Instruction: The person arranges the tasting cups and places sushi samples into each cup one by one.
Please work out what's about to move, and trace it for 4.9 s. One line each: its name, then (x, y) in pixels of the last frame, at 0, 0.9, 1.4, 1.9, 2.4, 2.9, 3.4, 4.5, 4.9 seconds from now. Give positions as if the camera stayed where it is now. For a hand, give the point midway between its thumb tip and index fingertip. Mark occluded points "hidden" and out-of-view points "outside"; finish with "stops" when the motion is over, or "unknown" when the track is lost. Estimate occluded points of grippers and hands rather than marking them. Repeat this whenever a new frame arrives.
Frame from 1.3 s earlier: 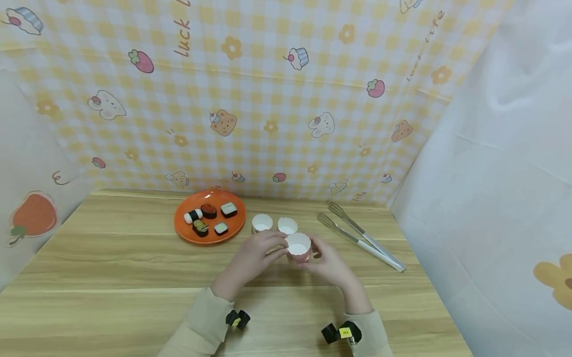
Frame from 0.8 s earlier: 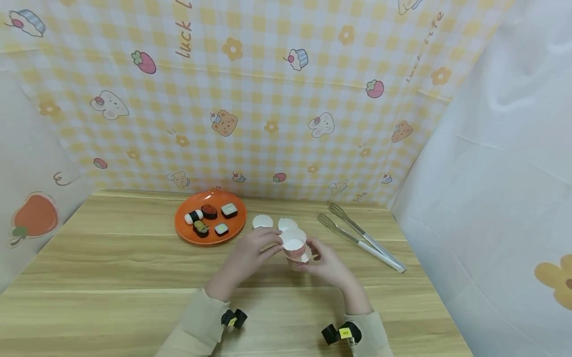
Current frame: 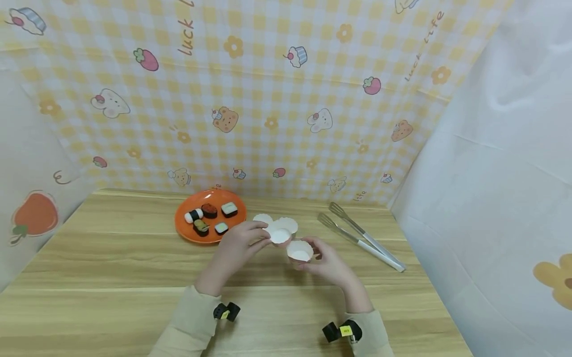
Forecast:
pink paper cup with white inside: (280, 236) (268, 237) (264, 240) (262, 244) stops
left hand: (267, 242) (257, 246) (254, 247) (253, 250) (251, 252) (251, 252) (252, 251) (259, 240) (265, 242)

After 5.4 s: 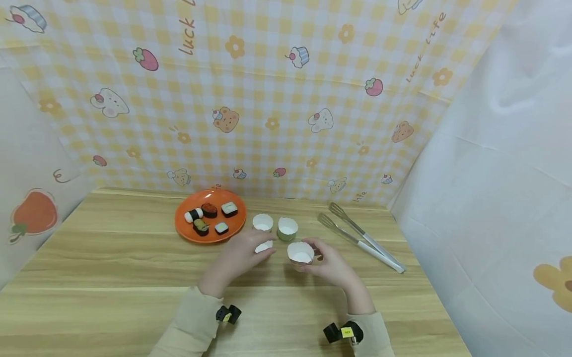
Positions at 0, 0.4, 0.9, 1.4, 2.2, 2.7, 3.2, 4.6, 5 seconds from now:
pink paper cup with white inside: (300, 255) (300, 255) (300, 256) (299, 255) (297, 256) (297, 256) (297, 256) (294, 249) (292, 247)
left hand: (273, 247) (279, 251) (286, 259) (289, 264) (289, 269) (289, 269) (289, 268) (285, 261) (282, 258)

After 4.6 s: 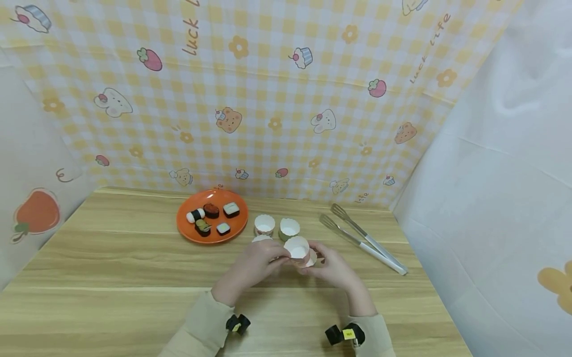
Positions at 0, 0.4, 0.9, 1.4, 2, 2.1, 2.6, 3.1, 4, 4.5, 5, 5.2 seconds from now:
pink paper cup with white inside: (308, 260) (311, 258) (314, 257) (317, 254) (322, 252) (322, 252) (322, 252) (321, 252) (320, 253) stops
right hand: (298, 258) (303, 257) (307, 257) (314, 255) (319, 253) (319, 253) (319, 252) (318, 253) stops

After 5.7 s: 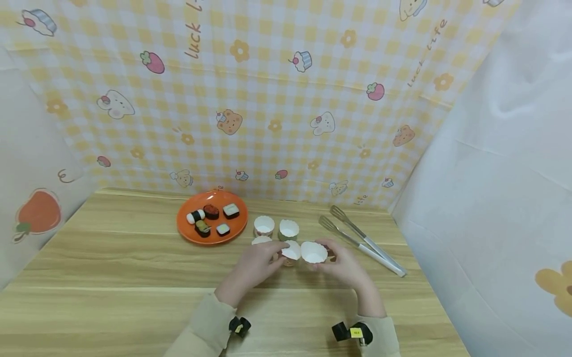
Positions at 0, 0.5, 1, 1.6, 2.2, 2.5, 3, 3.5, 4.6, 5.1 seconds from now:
pink paper cup with white inside: (314, 255) (311, 255) (308, 256) (305, 257) (302, 258) (303, 258) (302, 259) (300, 260) (290, 265) (280, 268)
left hand: (285, 254) (284, 253) (285, 254) (290, 259) (292, 265) (292, 266) (290, 268) (288, 271) (278, 275) (269, 278)
right hand: (312, 255) (308, 255) (305, 256) (302, 257) stops

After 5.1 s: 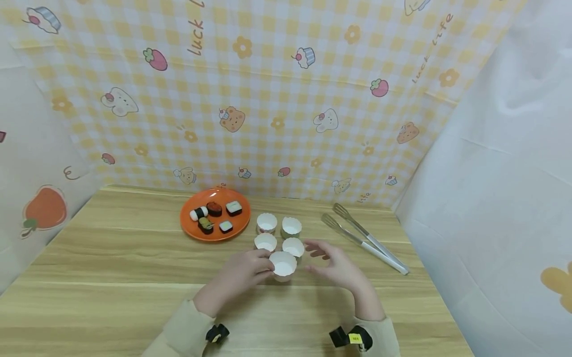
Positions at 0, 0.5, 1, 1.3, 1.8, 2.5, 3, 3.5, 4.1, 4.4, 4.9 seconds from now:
pink paper cup with white inside: (282, 266) (274, 270) (269, 271) stops
left hand: (271, 276) (263, 279) (257, 280) (255, 280) (254, 281) (256, 276) (254, 272) (248, 266) (241, 258) (236, 252) (224, 244)
right hand: (301, 256) (311, 250) (330, 243) (339, 240) (359, 238) (379, 240) (377, 240) (376, 244) (375, 248) stops

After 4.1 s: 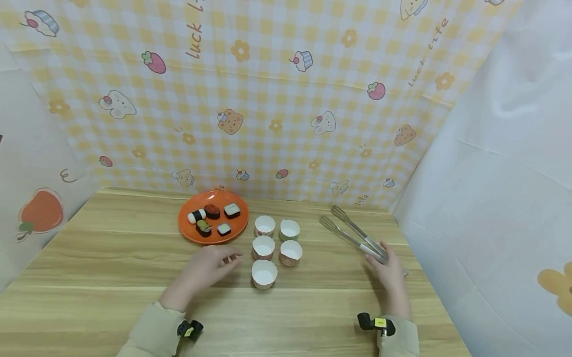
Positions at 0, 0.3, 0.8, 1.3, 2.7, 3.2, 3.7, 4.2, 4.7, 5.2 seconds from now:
left hand: (239, 260) (234, 254) (222, 246) (213, 239) (176, 230) (174, 232) (177, 232) (185, 234) stops

